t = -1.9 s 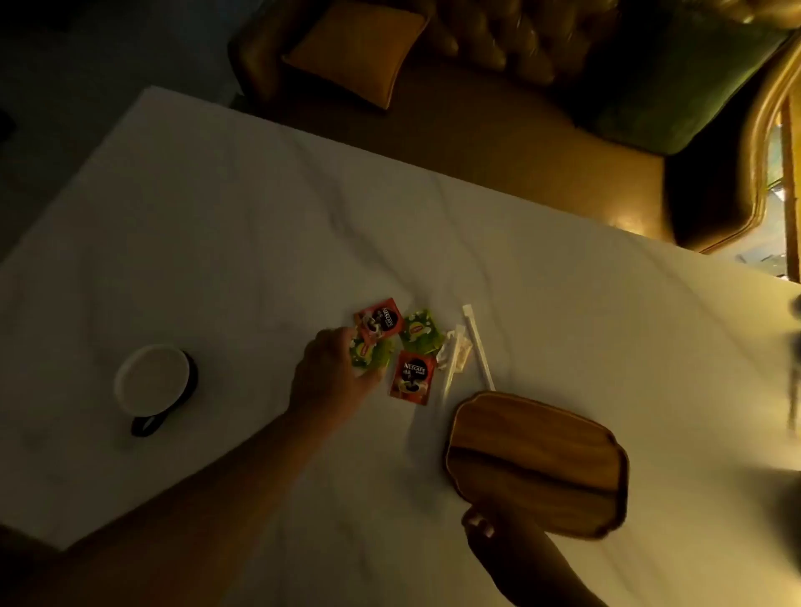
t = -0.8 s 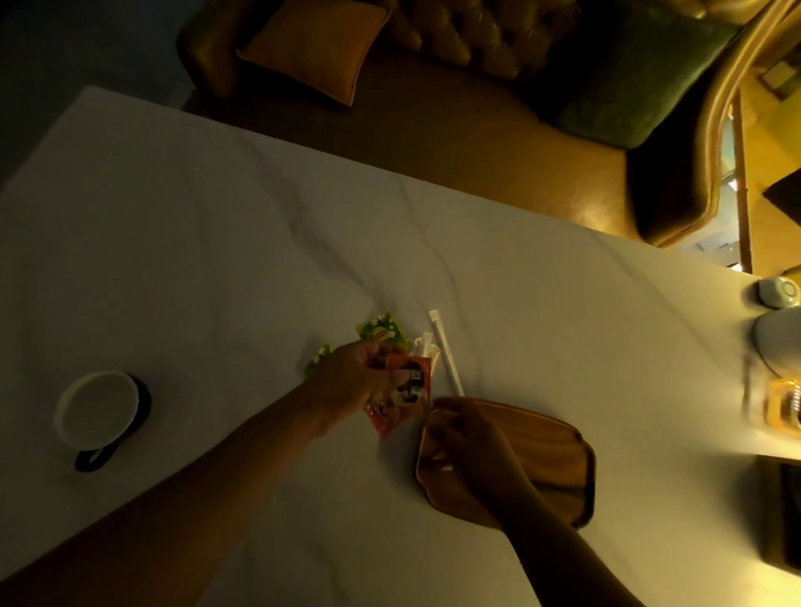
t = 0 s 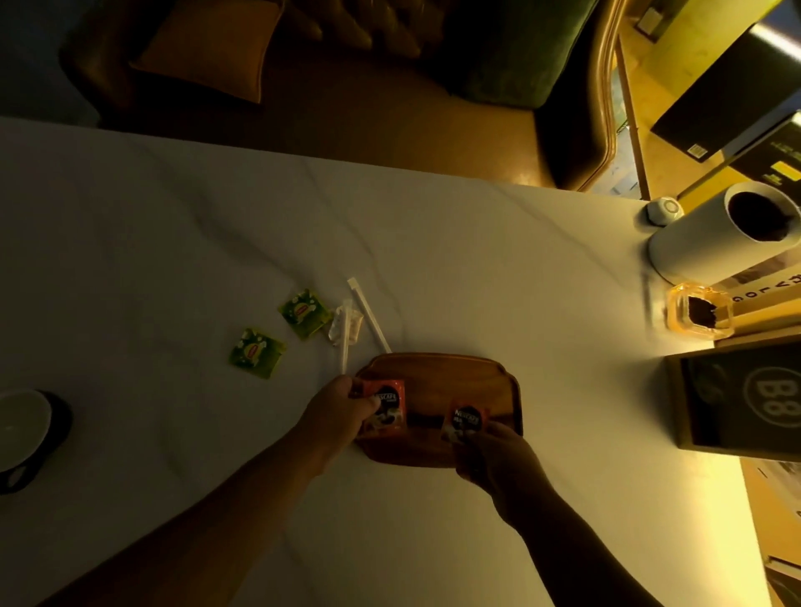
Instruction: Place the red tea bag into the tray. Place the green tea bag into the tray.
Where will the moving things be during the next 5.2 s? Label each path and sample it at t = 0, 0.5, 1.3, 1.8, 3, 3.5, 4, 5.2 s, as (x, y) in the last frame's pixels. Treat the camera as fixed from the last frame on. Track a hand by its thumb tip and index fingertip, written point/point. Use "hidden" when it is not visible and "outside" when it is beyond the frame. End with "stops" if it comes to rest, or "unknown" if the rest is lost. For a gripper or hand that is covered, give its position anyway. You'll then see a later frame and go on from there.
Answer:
red Nescafe sachet: (466, 423) (440, 420) (435, 376) stops
red Nescafe sachet: (383, 407) (395, 404) (397, 375) stops
green Lipton tea bag: (257, 353) (257, 353) (257, 353) (257, 353) (249, 393) (358, 444) (391, 431) (374, 430)
green Lipton tea bag: (305, 313) (305, 313) (305, 313) (305, 313) (286, 317) (435, 433) (443, 435) (417, 431)
left hand: (379, 396)/(372, 388) (398, 451)/(403, 403) (403, 425)/(405, 374) (405, 423)/(407, 371) (249, 403)/(220, 380) (363, 440)/(349, 444) (404, 471)/(397, 429) (393, 489)/(388, 432)
right hand: (465, 434)/(462, 426) (437, 473)/(423, 424) (426, 439)/(418, 385) (422, 441)/(417, 382) (296, 324)/(314, 325) (440, 444)/(435, 439) (449, 463)/(445, 427) (418, 482)/(403, 439)

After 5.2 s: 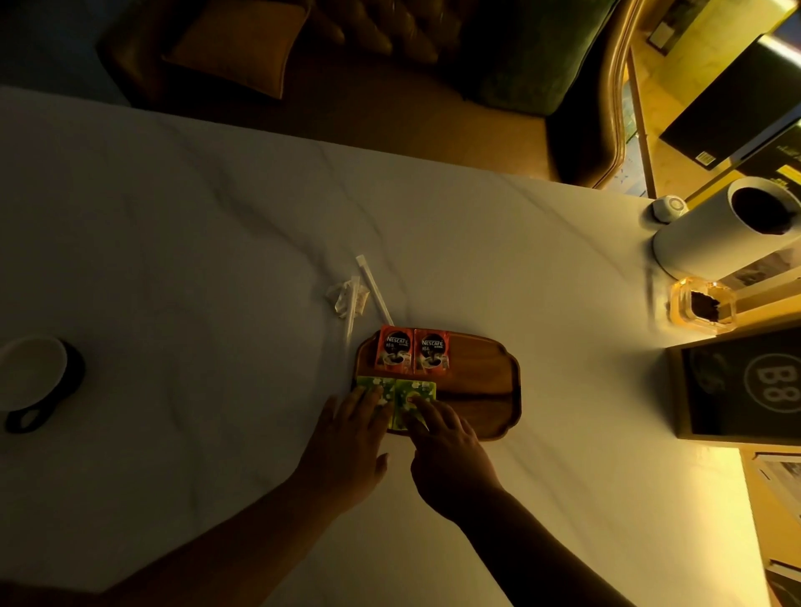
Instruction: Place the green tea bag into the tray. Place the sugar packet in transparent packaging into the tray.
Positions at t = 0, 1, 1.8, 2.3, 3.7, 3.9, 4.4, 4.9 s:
red Nescafe sachet: (432, 350) (421, 351) (419, 354) stops
red Nescafe sachet: (396, 349) (384, 347) stops
clear sugar packet: (354, 299) (354, 299) (354, 299) (354, 299) (354, 299) (354, 299) (333, 308) (303, 343)
clear sugar packet: hidden hidden hidden hidden hidden hidden (312, 308) (249, 368)
left hand: (389, 455)/(387, 400) (391, 411)/(390, 361) (373, 449)/(378, 410) (376, 414)/(382, 376) (335, 353)/(338, 328) (323, 333)/(328, 303) (296, 357)/(303, 318) (250, 395)/(232, 358)
right hand: (415, 450)/(402, 408) (414, 415)/(411, 365) (427, 442)/(408, 407) (417, 421)/(414, 375) (379, 376)/(374, 338) (349, 351)/(342, 311) (317, 356)/(306, 319) (298, 354)/(302, 326)

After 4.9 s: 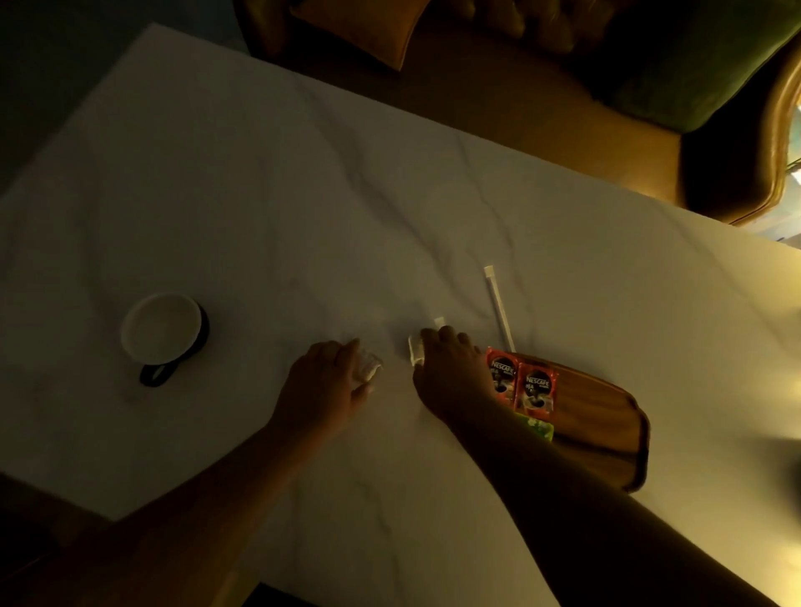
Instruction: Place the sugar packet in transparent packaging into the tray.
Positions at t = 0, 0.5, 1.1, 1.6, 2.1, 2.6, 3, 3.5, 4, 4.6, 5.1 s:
clear sugar packet: (418, 349) (399, 393) (529, 417) (585, 404) (579, 399) (577, 395) (588, 399) (588, 399) (588, 399) (584, 397) (601, 404)
clear sugar packet: (365, 365) (364, 391) (409, 405) (450, 419) (524, 438) (554, 444) (584, 446) (595, 472) (573, 461) (576, 467) (576, 467)
left hand: (364, 394)/(350, 352) (366, 406)/(341, 380) (353, 408)/(349, 404) (453, 413)/(445, 425) (530, 429)/(534, 425) (558, 437)/(559, 432) (599, 446)/(581, 435) (570, 492)/(561, 460) (534, 497)/(549, 453) stops
right hand: (420, 363)/(424, 333) (404, 383)/(413, 375) (537, 417)/(537, 413) (589, 405)/(593, 400) (576, 431)/(580, 400) (552, 452)/(566, 398) (587, 447)/(578, 454) (592, 447)/(596, 449) (581, 504)/(565, 465) (577, 403)/(583, 406) (585, 418)/(585, 405)

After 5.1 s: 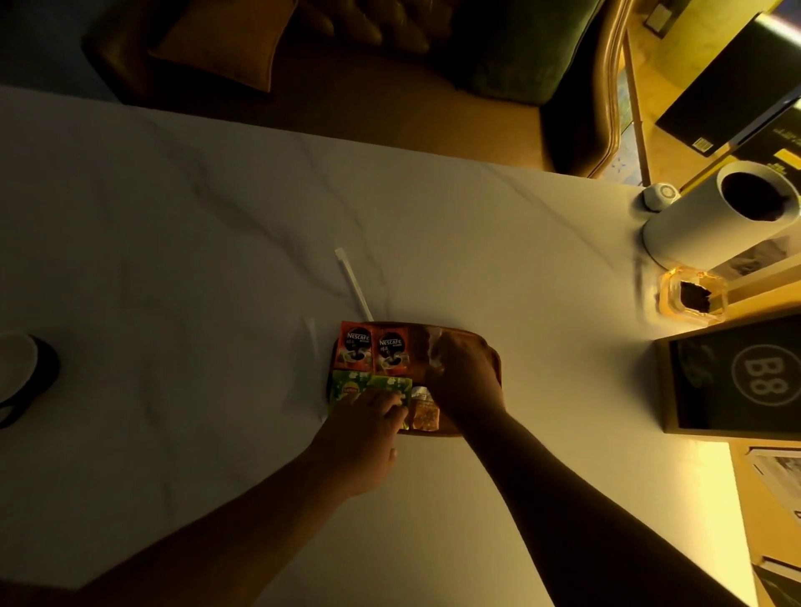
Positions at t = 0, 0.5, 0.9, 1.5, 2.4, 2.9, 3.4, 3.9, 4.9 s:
clear sugar packet: (425, 409) (425, 409) (425, 409) (425, 409) (425, 409) (424, 409) (425, 395) stops
left hand: (397, 444)/(406, 401) (397, 445)/(406, 400) (397, 445)/(406, 400) (396, 448)/(404, 405) (400, 401)/(400, 353) (395, 414)/(398, 376) (387, 441)/(393, 401) (384, 441)/(393, 404) (349, 446)/(354, 405)
right hand: (429, 364)/(427, 353) (434, 381)/(435, 361) (410, 368)/(430, 340) (442, 347)/(441, 341) (429, 403)/(420, 357) (436, 425)/(422, 390) (428, 433)/(417, 391) (419, 406)/(424, 360) (392, 439)/(382, 407)

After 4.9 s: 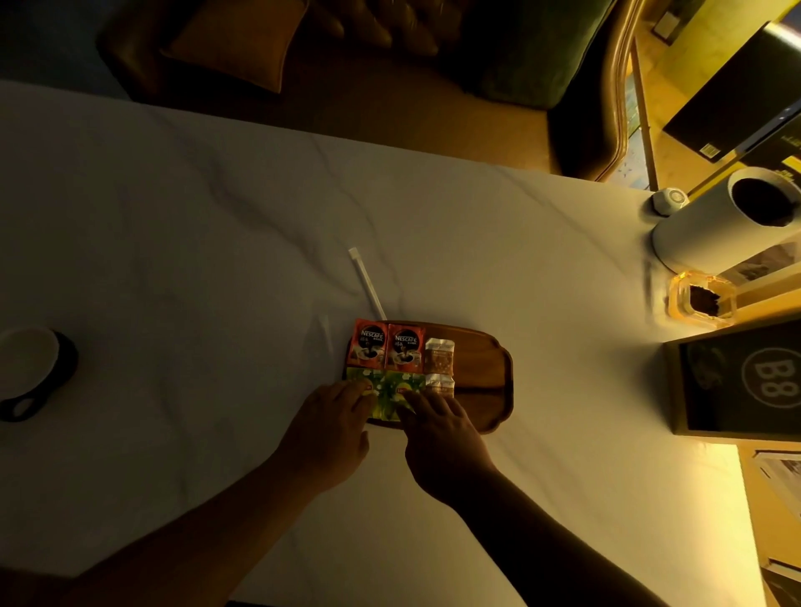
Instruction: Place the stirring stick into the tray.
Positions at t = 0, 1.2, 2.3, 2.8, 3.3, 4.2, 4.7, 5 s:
white paper-wrapped stirring stick: (368, 284) (267, 315) (432, 353) (500, 393) (487, 374) (486, 372) (478, 376) (474, 376)
white paper-wrapped stirring stick: (330, 350) (208, 353) (367, 341) (465, 368) (483, 373) (476, 372) (466, 375) (462, 375)
left hand: (364, 443)/(369, 402) (211, 394)/(201, 377) (385, 353)/(395, 366) (473, 385)/(470, 395) (488, 389)/(470, 381) (472, 416)/(484, 378) (468, 416)/(477, 378) (463, 417)/(474, 376)
right hand: (407, 436)/(396, 405) (283, 348)/(283, 337) (436, 377)/(433, 378) (499, 407)/(501, 408) (490, 389)/(492, 381) (495, 416)/(481, 370) (493, 418)/(472, 377) (488, 417)/(468, 376)

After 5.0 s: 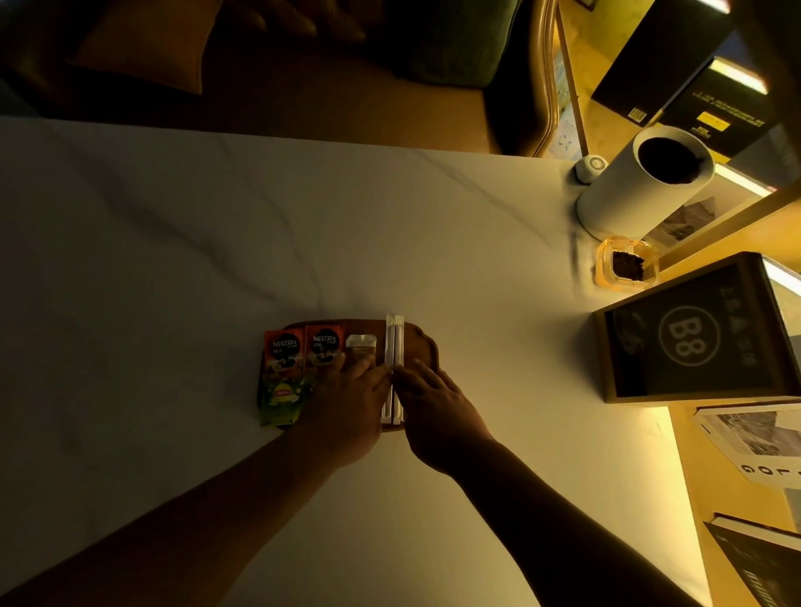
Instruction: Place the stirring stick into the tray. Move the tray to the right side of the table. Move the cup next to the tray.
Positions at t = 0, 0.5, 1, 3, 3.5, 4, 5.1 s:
white paper-wrapped stirring stick: (399, 369) (394, 368) (569, 443) (569, 443) (569, 443) (569, 443) hidden
white paper-wrapped stirring stick: (389, 369) (384, 368) (566, 432) (566, 432) (566, 432) (566, 432) hidden
wooden tray: (350, 377) (350, 377) (352, 376) (558, 407) (563, 407) (562, 404) hidden
left hand: (385, 414)/(393, 370) (375, 418)/(386, 371) (269, 352)/(271, 376) (578, 315)/(565, 323) (584, 323)/(563, 311) (415, 381)/(412, 353) (5, 524)/outside
right hand: (411, 410)/(388, 371) (406, 412)/(385, 372) (435, 372)/(441, 352) unknown

